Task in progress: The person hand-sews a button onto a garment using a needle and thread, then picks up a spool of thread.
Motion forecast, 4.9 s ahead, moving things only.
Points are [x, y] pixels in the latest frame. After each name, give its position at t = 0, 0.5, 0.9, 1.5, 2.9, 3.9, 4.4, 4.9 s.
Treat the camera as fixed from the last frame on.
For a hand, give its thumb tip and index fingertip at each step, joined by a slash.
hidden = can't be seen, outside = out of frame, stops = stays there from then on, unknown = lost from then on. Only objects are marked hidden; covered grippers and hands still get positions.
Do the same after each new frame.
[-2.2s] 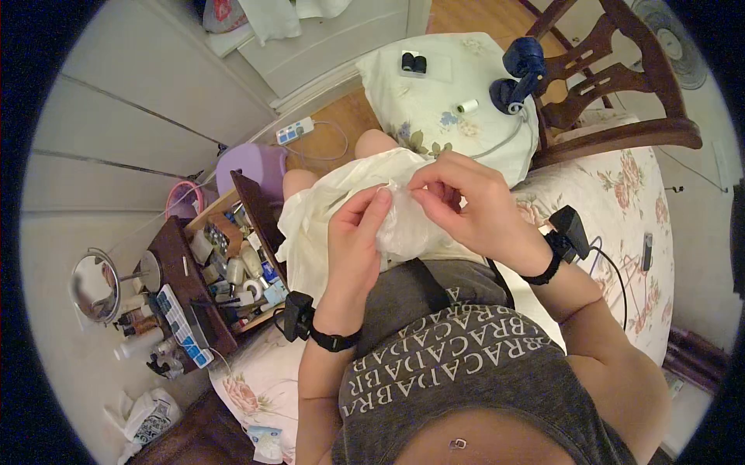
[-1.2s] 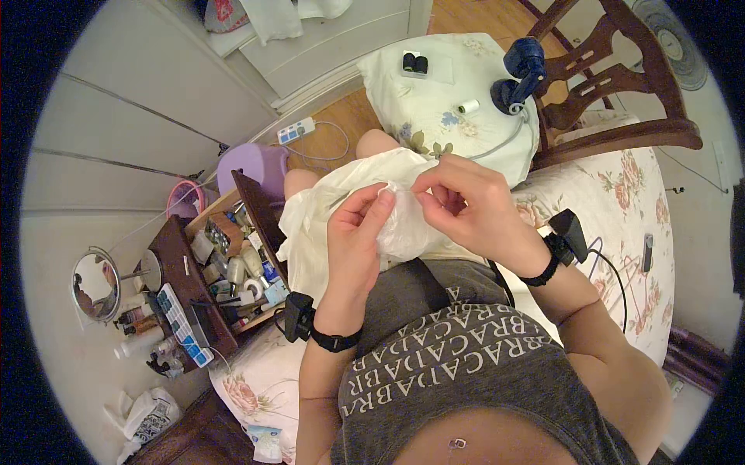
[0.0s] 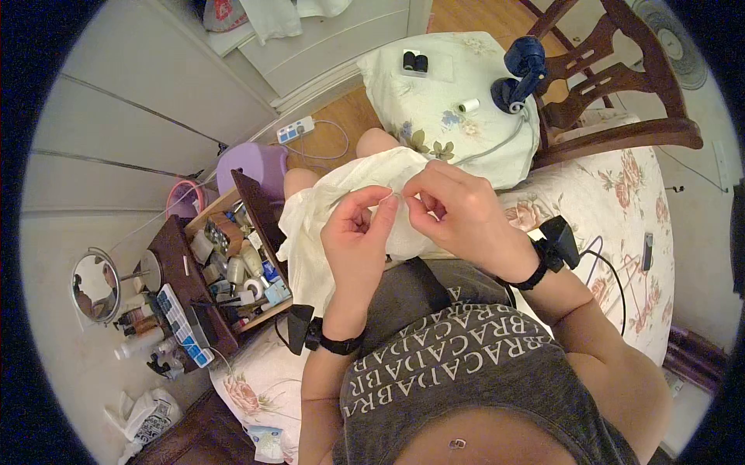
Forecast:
white garment: [378, 177] [372, 184] [360, 199] [365, 195] [376, 204] [366, 213] stops
sewing needle with white thread: [399, 194] [388, 211] [393, 220] [385, 216] [523, 62] [396, 236] [402, 260] [404, 257]
left hand: [392, 201]/[386, 192] [380, 215]/[380, 202] [385, 239]/[388, 227] [381, 228]/[375, 224] [371, 232]/[373, 224] [384, 273]/[387, 261] [389, 268]/[389, 261] [387, 263]/[390, 256]
right hand: [416, 206]/[419, 198] [396, 223]/[403, 212] [380, 186]/[376, 204] [392, 219]/[380, 214] [551, 58]/[539, 60] [404, 237]/[400, 234] [415, 264]/[412, 261] [414, 260]/[411, 257]

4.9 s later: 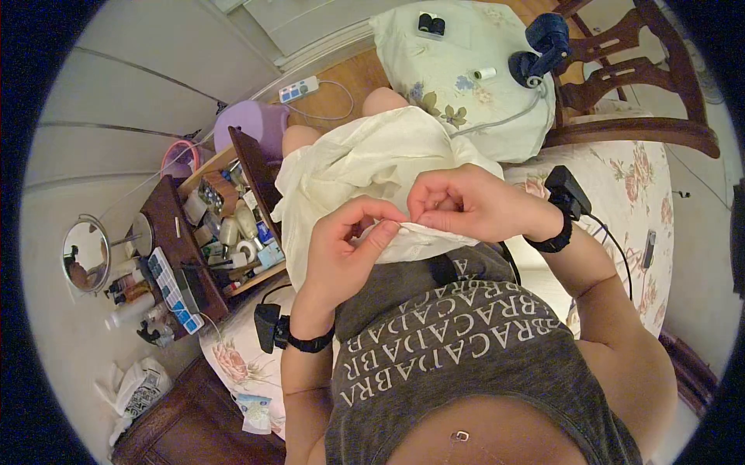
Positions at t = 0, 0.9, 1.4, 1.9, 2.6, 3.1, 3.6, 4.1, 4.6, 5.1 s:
sewing needle with white thread: [413, 220] [409, 209] [404, 209] stops
small white button: hidden [401, 219] [393, 220] [391, 218] [392, 220] [386, 218] [387, 218] [389, 218] [395, 217] [397, 212]
left hand: [393, 225]/[396, 218] [392, 225]/[398, 207] [398, 229]/[395, 209] [398, 229]/[395, 206] [393, 228]/[394, 206] [386, 223]/[389, 206] [389, 224]/[392, 205] [391, 225]/[393, 205] [396, 225]/[397, 205] [391, 217]/[392, 200]
right hand: [424, 224]/[420, 220] [417, 220]/[410, 214] [413, 215]/[407, 209] [413, 220]/[405, 213] [419, 219]/[412, 213] [420, 214]/[415, 209] [419, 215]/[413, 208] [415, 217]/[412, 211] [413, 217]/[414, 207] [412, 218]/[408, 202]

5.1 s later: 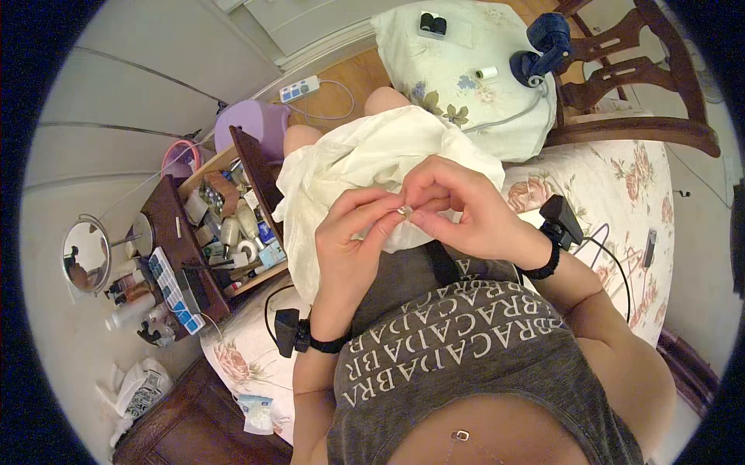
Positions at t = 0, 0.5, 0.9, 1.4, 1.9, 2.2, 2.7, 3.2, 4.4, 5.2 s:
white garment: [382, 166] [382, 167] [382, 168] [385, 175] [388, 176] [389, 179] [373, 176] stops
sewing needle with white thread: [406, 209] [396, 209] [449, 169] [691, 150] [574, 164] [492, 180] [390, 205] [392, 217] [391, 203] [378, 218]
small white button: [403, 210] [398, 220] [395, 227] [391, 235] [388, 231] [386, 233] [369, 225] [373, 223] [384, 209] [375, 217]
left hand: [397, 216]/[398, 198] [395, 214]/[396, 198] [393, 221]/[389, 195] [395, 246]/[388, 233] [390, 238]/[381, 226] [382, 242]/[382, 224] [362, 227]/[372, 208] [369, 226]/[375, 208] [368, 218]/[373, 205] [373, 225]/[367, 212]
right hand: [418, 217]/[414, 200] [409, 214]/[403, 200] [458, 167]/[455, 161] [720, 160]/[705, 99] unknown

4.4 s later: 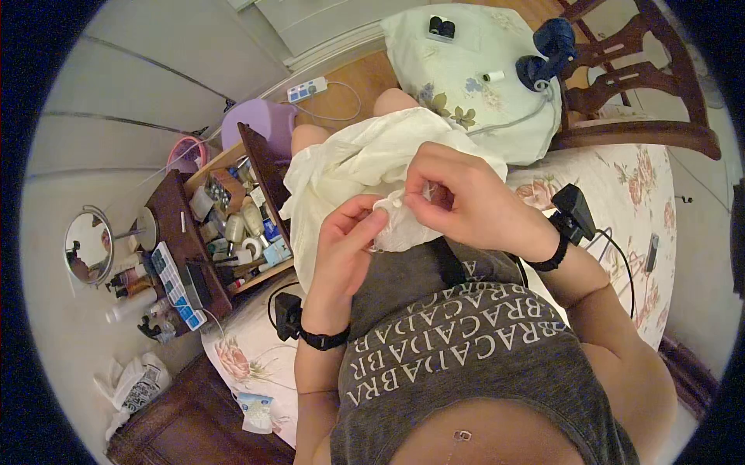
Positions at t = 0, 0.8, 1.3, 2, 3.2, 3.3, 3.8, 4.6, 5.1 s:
sewing needle with white thread: [404, 195] [391, 210] [391, 210] [392, 213] [494, 61] [521, 51] [551, 37] [412, 214] [410, 219]
small white button: [395, 203] [386, 210] [387, 209] [389, 210] [397, 230] [396, 229] [400, 227] hidden hidden
left hand: [380, 212]/[384, 199] [384, 219]/[378, 205] [378, 217]/[372, 201] [381, 217]/[379, 201] [385, 227]/[392, 217] [384, 227]/[391, 216] [386, 226]/[393, 218] [389, 223]/[396, 214] [390, 219]/[395, 208]
right hand: [413, 200]/[424, 194] [413, 220]/[405, 210] [406, 214]/[408, 205] [406, 216]/[417, 206] [505, 41]/[498, 58] [540, 35]/[536, 48] [586, 36]/[578, 36] [418, 216]/[418, 218] [415, 226]/[417, 226]

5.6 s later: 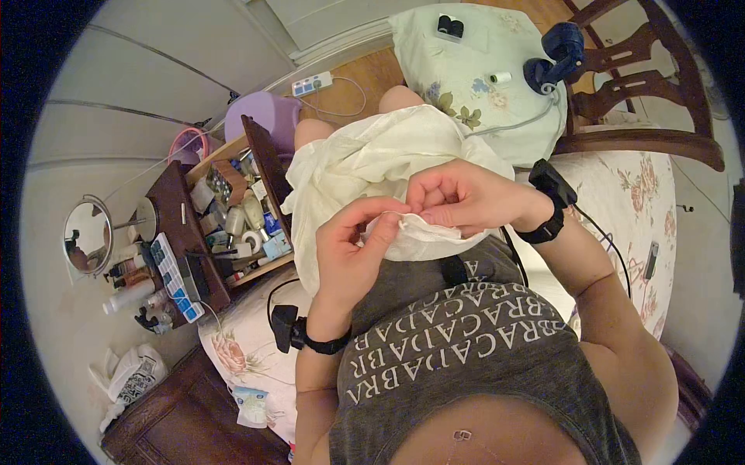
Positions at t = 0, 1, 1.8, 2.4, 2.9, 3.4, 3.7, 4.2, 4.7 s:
sewing needle with white thread: [416, 214] [417, 207] [415, 207] [413, 207] [415, 208] [404, 201] [400, 213] [447, 182] [697, 136]
left hand: [396, 216]/[399, 208] [409, 227]/[403, 207] [403, 228]/[399, 209] [403, 227]/[399, 207] [403, 226]/[403, 206] [399, 214]/[394, 197] [396, 214]/[389, 201] [399, 217]/[381, 196] [372, 222]/[372, 216]
right hand: [423, 222]/[419, 223] [418, 215]/[419, 212] [421, 215]/[418, 210] [420, 215]/[413, 210] [421, 218]/[420, 210] [422, 213]/[417, 201] [407, 221]/[407, 207] [452, 180]/[457, 171] unknown

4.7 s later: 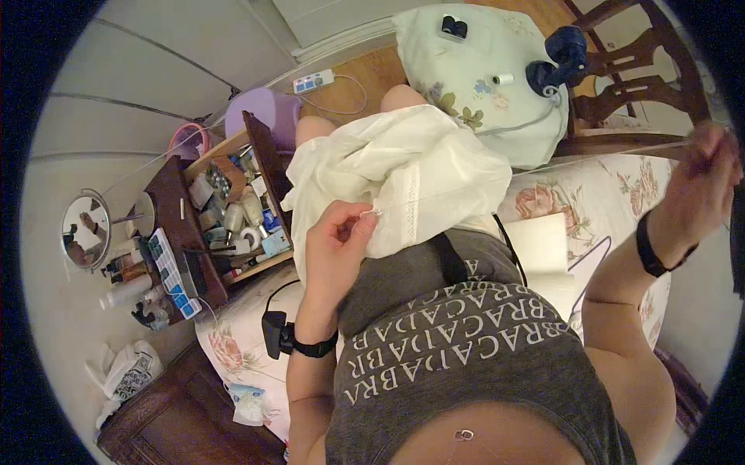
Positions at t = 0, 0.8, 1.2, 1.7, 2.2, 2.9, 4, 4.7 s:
sewing needle with white thread: [698, 142] [410, 213] [412, 212] [410, 212] [397, 217] [403, 222] [558, 40] [413, 226]
left hand: [374, 220]/[374, 214] [392, 220]/[392, 207] [395, 220]/[393, 205] [397, 225]/[392, 210] [386, 221]/[388, 210] [394, 222]/[390, 215] [391, 231]/[396, 224] [395, 235]/[396, 226]
right hand: [721, 136]/[714, 116] [428, 218]/[423, 212] [431, 219]/[425, 214] [427, 220]/[428, 213] [420, 202]/[421, 182] [413, 223]/[408, 220] [584, 40]/[579, 38] [422, 223]/[422, 223]

